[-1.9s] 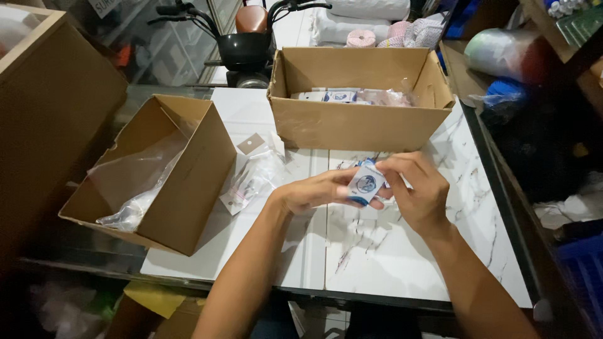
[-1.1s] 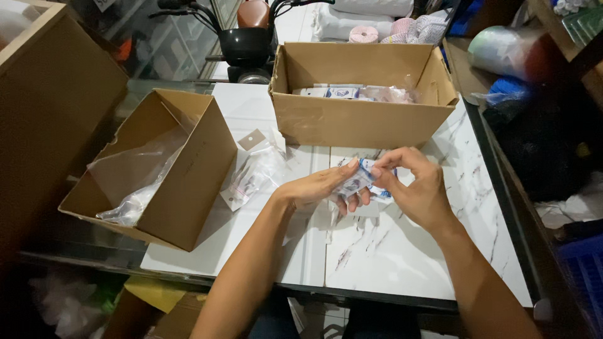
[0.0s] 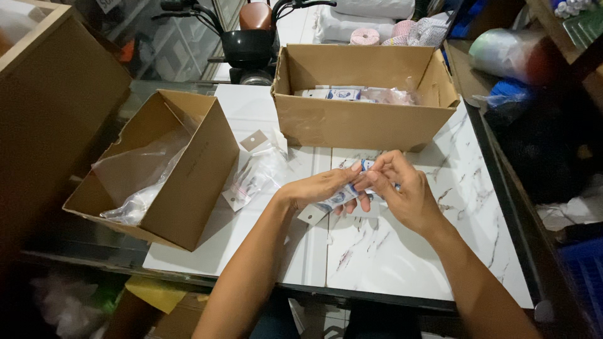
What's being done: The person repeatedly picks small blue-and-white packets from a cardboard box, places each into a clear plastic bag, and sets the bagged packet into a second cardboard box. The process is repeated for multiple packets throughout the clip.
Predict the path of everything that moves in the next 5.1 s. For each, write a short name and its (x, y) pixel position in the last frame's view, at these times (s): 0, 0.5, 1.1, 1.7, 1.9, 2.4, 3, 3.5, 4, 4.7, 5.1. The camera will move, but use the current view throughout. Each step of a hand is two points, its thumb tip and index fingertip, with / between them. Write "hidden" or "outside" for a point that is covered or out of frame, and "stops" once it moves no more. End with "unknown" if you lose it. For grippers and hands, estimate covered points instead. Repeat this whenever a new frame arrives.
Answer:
blue-and-white packet: (340, 196) (357, 171) (372, 45) hidden hidden hidden hidden hidden hidden hidden hidden
clear plastic bag with white header: (334, 199) (349, 171) (365, 43) hidden hidden hidden hidden hidden hidden hidden hidden
blue-and-white packet: hidden hidden (372, 179) (372, 179) (372, 179) (372, 179) (372, 179) (372, 179) (372, 179) (374, 179) (387, 151)
clear plastic bag with white header: hidden hidden hidden hidden (265, 164) (260, 159) (311, 165) (343, 146) (360, 157) (339, 166) (337, 170)
left hand: (365, 161)/(367, 197) (353, 179)/(359, 175) (245, 142)/(252, 132) (254, 153)/(263, 137) (255, 146)/(261, 137) (262, 144)/(247, 115) (269, 136)/(263, 138) (260, 170)/(246, 153) (371, 173)/(378, 136) (354, 143)/(355, 119) (359, 152)/(351, 118)
right hand: (368, 174)/(372, 174) (393, 157)/(418, 128) (394, 45)/(407, 22) (290, 147)/(292, 135) (273, 158)/(278, 134) (270, 182)/(274, 166) (341, 157)/(343, 155) (375, 150)/(375, 147) (385, 160)/(381, 155) (377, 187)/(377, 168) (393, 150)/(393, 141)

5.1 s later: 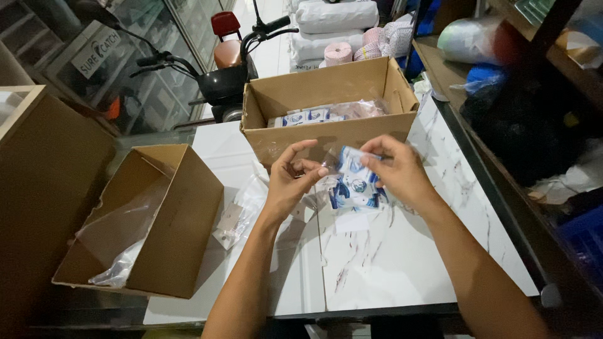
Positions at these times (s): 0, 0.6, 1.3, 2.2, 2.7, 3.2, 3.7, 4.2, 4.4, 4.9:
blue-and-white packet: (357, 165) (349, 179) (349, 177) (350, 171) (335, 178) (331, 175) (326, 185) (326, 192) (326, 192) (324, 197)
clear plastic bag with white header: (311, 193) (315, 190) (314, 188) (318, 190) (319, 188) (318, 188) (319, 195) (318, 199) (318, 200) (316, 204)
left hand: (328, 173)/(315, 141) (335, 176)/(322, 144) (334, 173)/(322, 145) (341, 183)/(332, 150) (337, 181)/(333, 152) (336, 177)/(333, 154) (338, 188)/(344, 193) (325, 165)/(341, 205) stops
right hand: (360, 164)/(359, 155) (351, 172)/(349, 163) (356, 169)/(347, 161) (357, 163)/(356, 149) (347, 173)/(346, 162) (344, 168)/(342, 161) (346, 170)/(344, 167) (340, 175)/(339, 169) stops

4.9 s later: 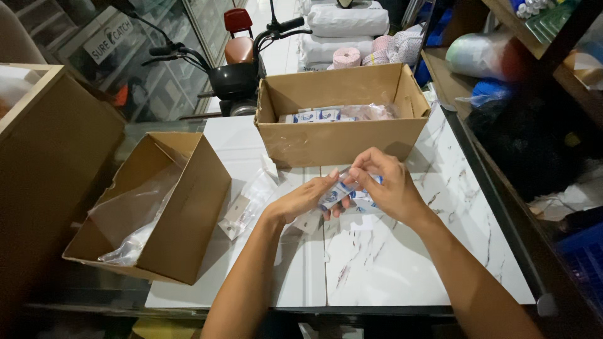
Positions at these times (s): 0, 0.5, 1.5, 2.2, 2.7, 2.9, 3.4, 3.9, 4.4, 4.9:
blue-and-white packet: hidden hidden (351, 193) (351, 193) (360, 190) (363, 189) (369, 184) (366, 186) (367, 188) (362, 191)
clear plastic bag with white header: hidden hidden hidden (268, 206) (313, 201) (305, 211) (311, 208) stops
left hand: (340, 167)/(352, 203) (339, 168)/(355, 202) (222, 156)/(235, 172) (251, 153)/(255, 165) (325, 203)/(325, 178) (327, 195)/(327, 172) (321, 186)/(311, 163) (322, 186)/(315, 166) stops
right hand: (350, 170)/(351, 171) (356, 168)/(356, 169) (341, 92)/(359, 57) (288, 235)/(293, 227) (339, 189)/(337, 167) (369, 180)/(366, 166) (368, 194)/(369, 172) (372, 174)/(367, 164) (378, 211)/(370, 179) (363, 203)/(368, 186)

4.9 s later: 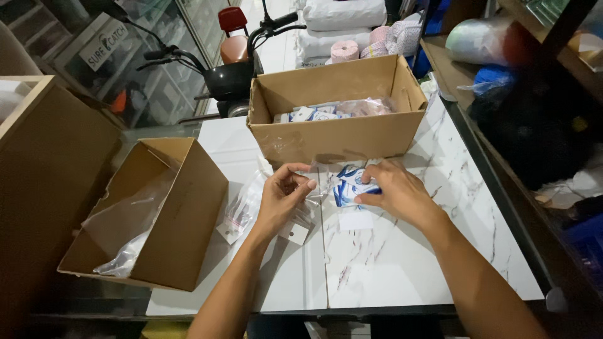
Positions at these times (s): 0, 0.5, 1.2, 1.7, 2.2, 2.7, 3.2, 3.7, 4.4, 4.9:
blue-and-white packet: (361, 188) (362, 185) (357, 185) (356, 171) (336, 176) (336, 176) (336, 184) (335, 190) (326, 197) (318, 203)
clear plastic bag with white header: (305, 205) (304, 204) (306, 204) (306, 204) (307, 205) (307, 206) (307, 202) (316, 201) (315, 205) (313, 211)
left hand: (317, 184)/(309, 169) (316, 183)/(310, 168) (319, 184)/(311, 168) (318, 184)/(310, 167) (321, 188)/(312, 165) (322, 188)/(314, 166) (325, 191)/(316, 168) (327, 196)/(322, 171) (332, 210)/(340, 184) (309, 182)/(341, 203)
right hand: (361, 201)/(366, 183) (364, 199)/(366, 186) (364, 200)/(359, 178) (367, 187)/(356, 161) (348, 192)/(339, 167) (350, 181)/(336, 163) (347, 180)/(337, 164) (342, 178)/(339, 173) (336, 185)/(333, 182) (331, 191)/(333, 187)

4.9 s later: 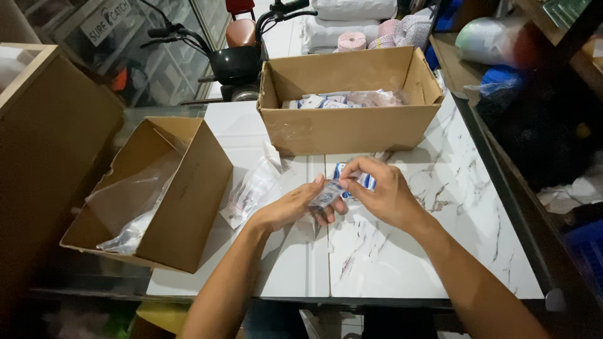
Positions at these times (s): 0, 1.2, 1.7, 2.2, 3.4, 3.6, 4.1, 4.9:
blue-and-white packet: (326, 195) (367, 84) hidden hidden hidden hidden hidden hidden
clear plastic bag with white header: (320, 202) (357, 84) hidden hidden hidden hidden hidden hidden
clear plastic bag with white header: hidden hidden hidden (270, 166) (322, 176) (315, 186) (289, 198) (293, 185)
left hand: (318, 173)/(348, 196) (253, 137)/(272, 140) (210, 138)/(215, 163) (217, 136)/(234, 152) (286, 147)/(271, 133) (314, 170)/(296, 130) (307, 158)/(307, 150) (313, 167)/(300, 137)
right hand: (341, 183)/(343, 179) (399, 78)/(416, 45) (347, 90)/(356, 59) (272, 160)/(271, 148) (350, 162)/(350, 151) (343, 181)/(339, 169) (357, 172)/(362, 159) (358, 181)/(360, 158)

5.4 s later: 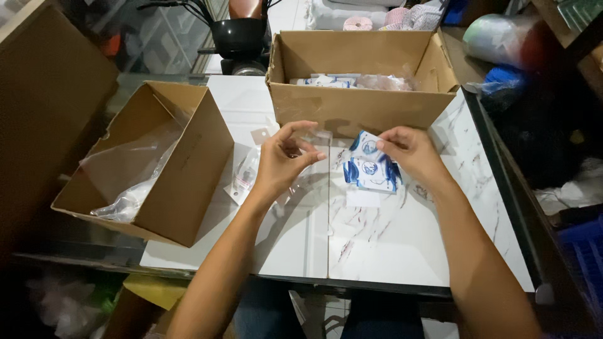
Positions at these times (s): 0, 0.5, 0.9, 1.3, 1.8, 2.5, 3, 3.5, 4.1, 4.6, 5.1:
blue-and-white packet: (369, 146) (344, 149) (344, 156) (340, 160) (334, 165) (333, 162) (332, 176) (329, 177) (321, 188) (314, 196) (372, 53)
clear plastic bag with white header: (303, 169) (307, 175) (310, 173) (312, 173) (316, 172) (321, 167) (319, 187) (317, 192) (312, 197) (307, 201) (362, 56)
left hand: (325, 157)/(315, 124) (335, 168)/(326, 133) (333, 167)/(326, 133) (330, 161)/(328, 134) (330, 163)/(330, 133) (330, 177)/(340, 150) (322, 155)/(342, 189) (321, 149)/(338, 195) (324, 153)/(341, 190) (324, 158)/(336, 192) (262, 118)/(280, 115)
right hand: (374, 149)/(376, 140) (358, 149)/(355, 129) (357, 155)/(347, 140) (354, 159)/(342, 145) (347, 158)/(343, 149) (356, 147)/(360, 146) (354, 152)/(357, 149) (346, 161)/(349, 156) (349, 156)/(353, 156) (344, 163)/(346, 160) (414, 48)/(424, 28)

